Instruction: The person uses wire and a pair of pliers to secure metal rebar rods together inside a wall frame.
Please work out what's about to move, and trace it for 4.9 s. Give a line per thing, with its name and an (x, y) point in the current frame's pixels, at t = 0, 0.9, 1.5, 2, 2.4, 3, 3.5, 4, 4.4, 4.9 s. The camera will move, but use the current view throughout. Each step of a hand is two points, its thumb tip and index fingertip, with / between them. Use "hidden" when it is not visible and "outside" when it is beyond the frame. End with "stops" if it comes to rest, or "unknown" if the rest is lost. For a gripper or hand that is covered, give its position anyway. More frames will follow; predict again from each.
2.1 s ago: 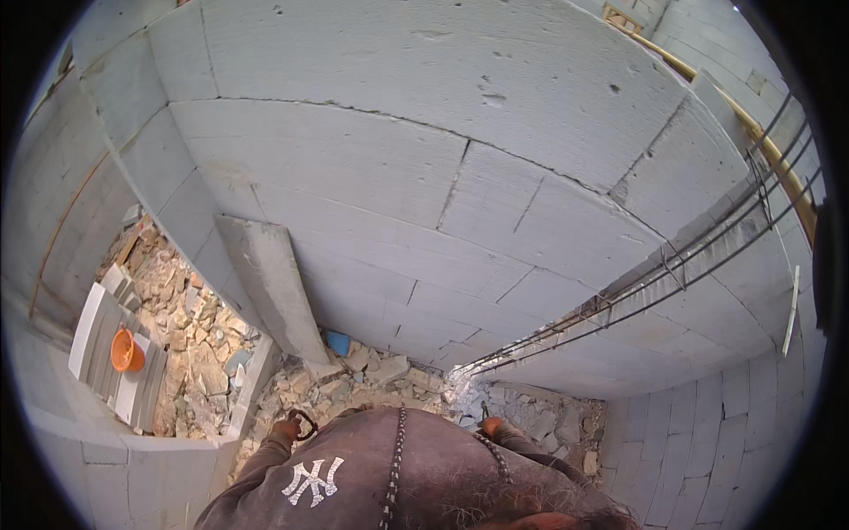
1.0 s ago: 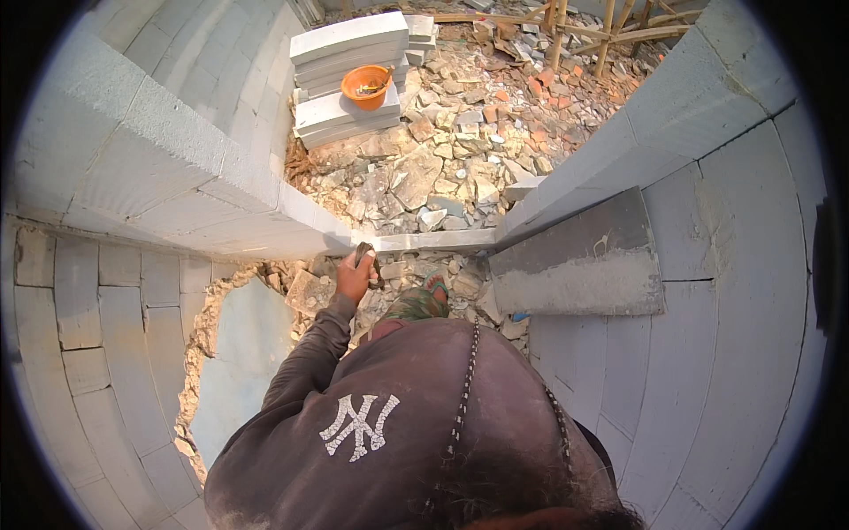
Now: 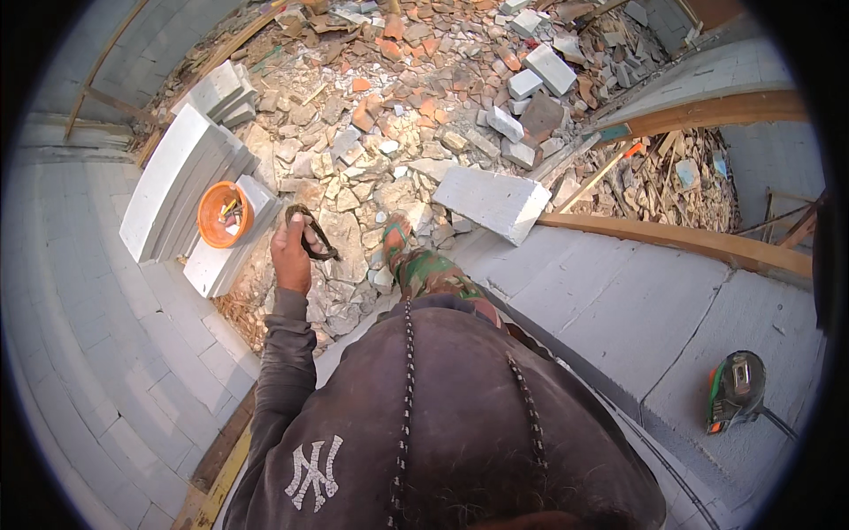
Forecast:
coil of dark tie wire: (313, 235) (414, 15) outside (584, 7) (673, 74) (756, 173) (727, 219) (694, 265) (707, 292) (711, 332)
metal pliers: hidden (445, 326) (575, 232) (588, 218) (581, 220) (567, 217) (559, 212) (536, 199) (541, 204) (590, 271)
left hand: (293, 216)/(306, 222) outside/(408, 2) outside (593, 0)/(587, 6) (675, 68)/(668, 71) (765, 162)/(760, 173) (736, 212)/(730, 223) (697, 264)/(690, 266) (710, 292)/(704, 293) (714, 335)/(708, 337)
right hand: (485, 324)/(486, 324) (443, 324)/(439, 326) (549, 225)/(557, 238) (570, 213)/(580, 230) (570, 214)/(577, 229) (561, 209)/(566, 226) (555, 204)/(556, 221) (544, 196)/(530, 199) (556, 201)/(545, 200) (601, 251)/(592, 250)

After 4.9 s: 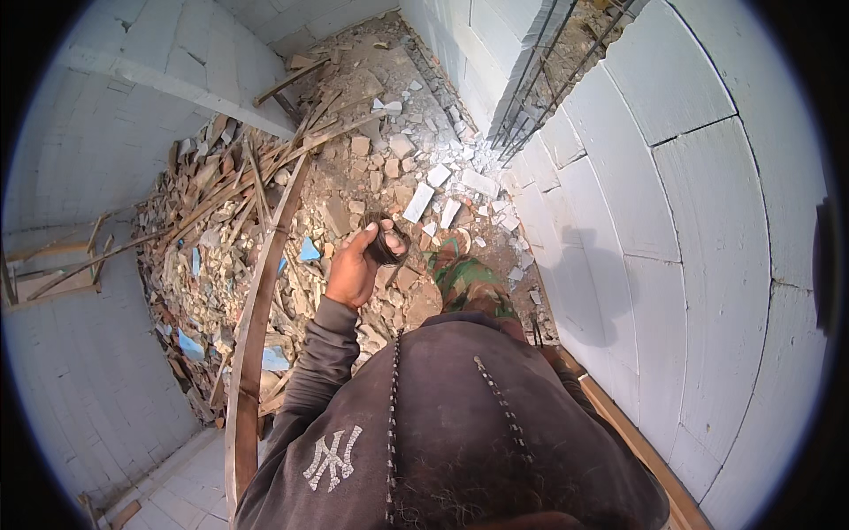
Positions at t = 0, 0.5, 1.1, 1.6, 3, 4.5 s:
coil of dark tie wire: (385, 241) (443, 131) (480, 97) (451, 122) (498, 213) (495, 221)
metal pliers: (536, 331) (528, 265) (423, 269) (371, 246) hidden hidden
left hand: (370, 226)/(390, 226) (446, 132)/(451, 143) (468, 96)/(463, 108) (448, 125)/(443, 134) (481, 208)/(483, 217) (481, 217)/(483, 220)
right hand: (525, 356)/(529, 354) (522, 269)/(519, 276) (399, 259)/(400, 260) (362, 236)/(363, 245) (475, 214)/(477, 212) (472, 229)/(471, 226)

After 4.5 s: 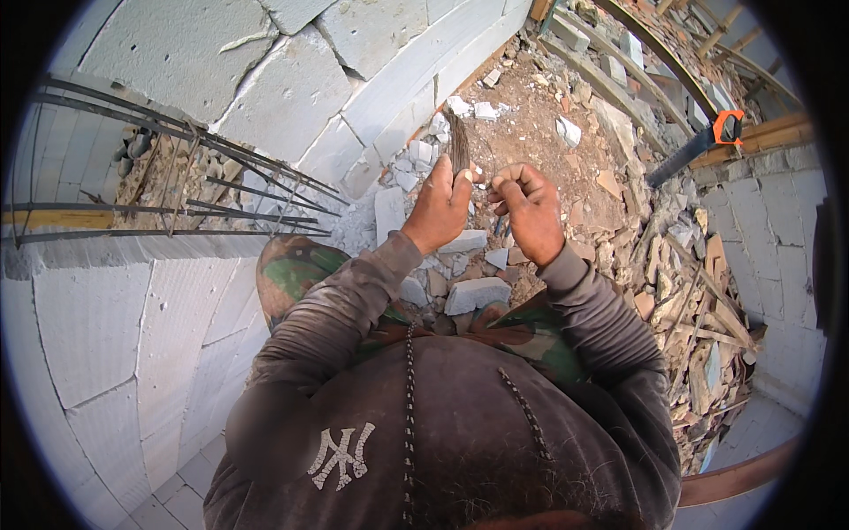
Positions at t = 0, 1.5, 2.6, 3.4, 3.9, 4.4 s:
coil of dark tie wire: (458, 146) (442, 176) (448, 169) (462, 177) (496, 134) (513, 90)
thin length of tie wire: hidden hidden hidden hidden (710, 151) (809, 253)
left hand: (466, 174)/(465, 171) (466, 172)/(478, 169) (469, 170)/(483, 168) (479, 164)/(492, 160) (538, 123)/(525, 137) (529, 96)/(513, 84)
right hand: (500, 179)/(494, 184) (484, 174)/(489, 182) (481, 177)/(485, 192) (507, 174)/(514, 182) (787, 149)/(778, 154) unknown

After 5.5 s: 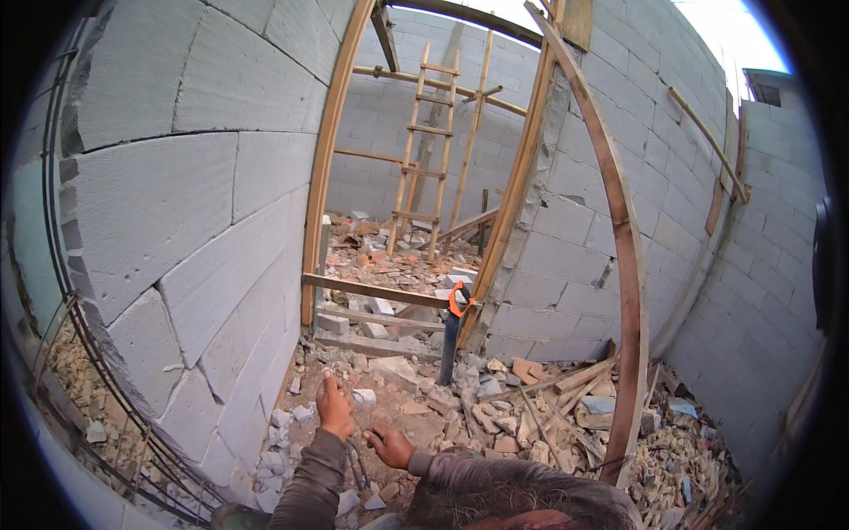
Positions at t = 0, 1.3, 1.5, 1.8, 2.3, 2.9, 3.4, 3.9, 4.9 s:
coil of dark tie wire: (333, 384) (328, 456) stops
thin length of tie wire: (358, 427) (338, 339) (310, 357) (319, 376) (291, 362) (307, 365) (299, 374) (296, 373) (299, 390)
left hand: (324, 372)/(337, 386) (317, 368)/(324, 373) (310, 378)/(316, 383) (319, 397)/(323, 398) (269, 344)/(265, 333) (305, 377)/(305, 375) (294, 374)/(296, 374) (294, 374)/(293, 371) (299, 382)/(303, 383)
right hand: (366, 435)/(369, 436) (374, 298)/(361, 300) (324, 306)/(312, 310) (324, 333)/(313, 336) (303, 373)/(293, 379) (318, 360)/(307, 345) (315, 368)/(299, 360) (304, 381)/(304, 396) (307, 381)/(295, 371)

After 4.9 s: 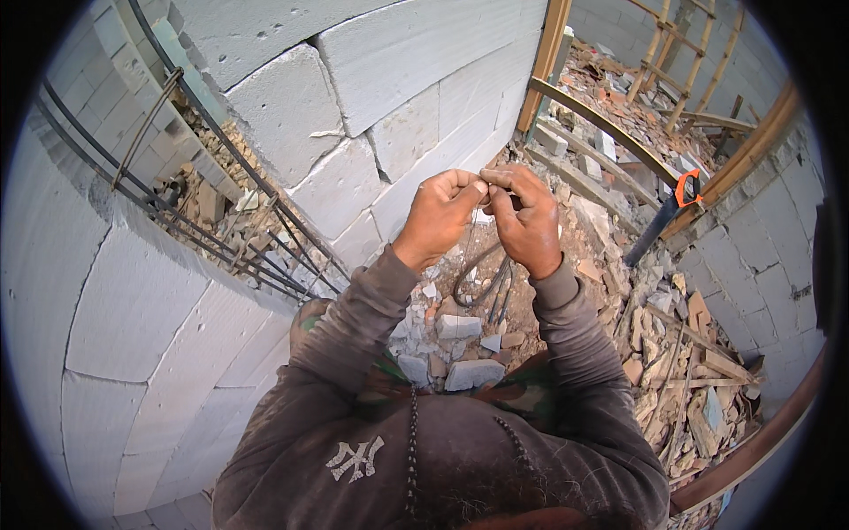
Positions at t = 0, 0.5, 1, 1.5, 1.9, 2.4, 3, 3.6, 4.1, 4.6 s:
thin length of tie wire: (480, 193) (381, 162) (313, 190) (296, 236) (344, 228) (386, 228) (370, 259) (351, 264) (351, 229) (327, 218)
left hand: (485, 184)/(490, 188) (308, 118)/(315, 114) (177, 174)/(187, 162) (192, 201)/(203, 184) (286, 214)/(300, 205) (340, 229)/(357, 225) (332, 239)/(341, 237) (320, 247)/(321, 246) (314, 244)/(279, 240) (300, 236)/(305, 228)
right hand: (496, 187)/(486, 169) (496, 233)/(489, 228) (557, 230)/(549, 232) (495, 300)/(491, 297) (473, 282)/(467, 273) (434, 232)/(428, 242) (424, 271)/(427, 281) (381, 283)/(370, 277) (377, 244)/(369, 240) (361, 238)/(351, 226)

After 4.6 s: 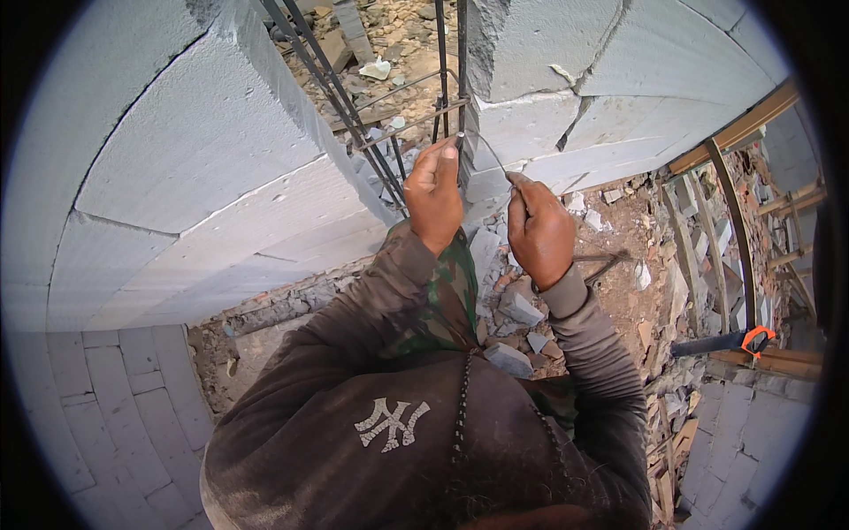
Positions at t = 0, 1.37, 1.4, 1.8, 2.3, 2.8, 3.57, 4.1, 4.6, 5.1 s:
thin length of tie wire: (492, 151) (470, 139) (470, 138) (464, 134) (463, 135) (466, 138) (461, 134) (465, 138) stops
right hand: (519, 197)/(515, 177) (478, 151)/(491, 156) (475, 150)/(491, 156) (471, 140)/(495, 159) (470, 141)/(492, 166) (477, 148)/(480, 151) (468, 141)/(477, 151) (477, 151)/(474, 155) (480, 155)/(479, 144) (483, 139)/(486, 137)

